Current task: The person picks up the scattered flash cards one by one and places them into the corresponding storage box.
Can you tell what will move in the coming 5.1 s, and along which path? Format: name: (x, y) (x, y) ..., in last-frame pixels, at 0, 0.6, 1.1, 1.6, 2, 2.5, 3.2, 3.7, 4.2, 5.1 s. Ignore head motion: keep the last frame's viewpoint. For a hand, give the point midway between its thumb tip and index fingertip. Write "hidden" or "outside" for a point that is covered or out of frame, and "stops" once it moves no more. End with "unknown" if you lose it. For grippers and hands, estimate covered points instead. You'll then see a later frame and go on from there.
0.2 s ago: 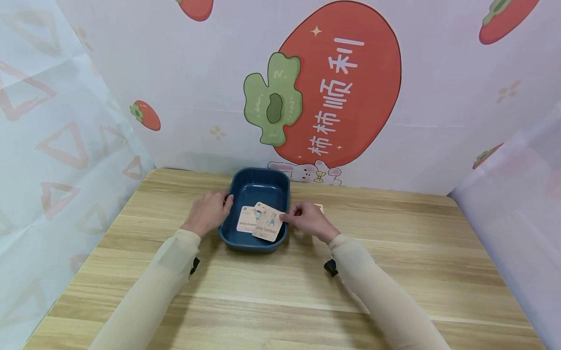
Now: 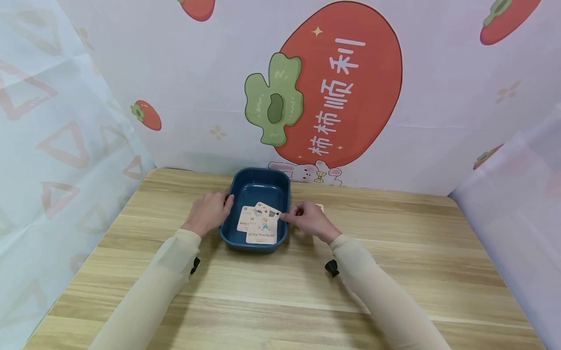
right hand: (286, 220) (294, 216) (309, 217) (318, 217) (320, 217) (318, 216) (321, 216) (324, 214) stops

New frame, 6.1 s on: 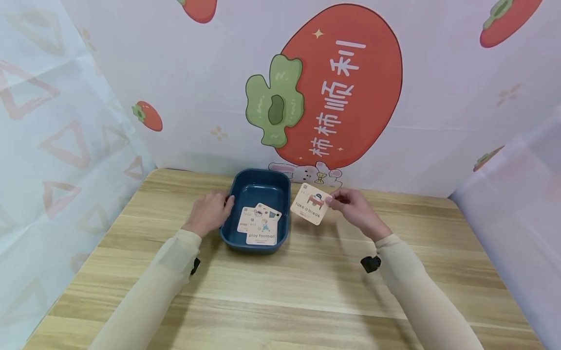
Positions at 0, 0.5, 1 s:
"take a break" flash card: (311, 203) (300, 206) hidden
right hand: (328, 202) (316, 204) unknown

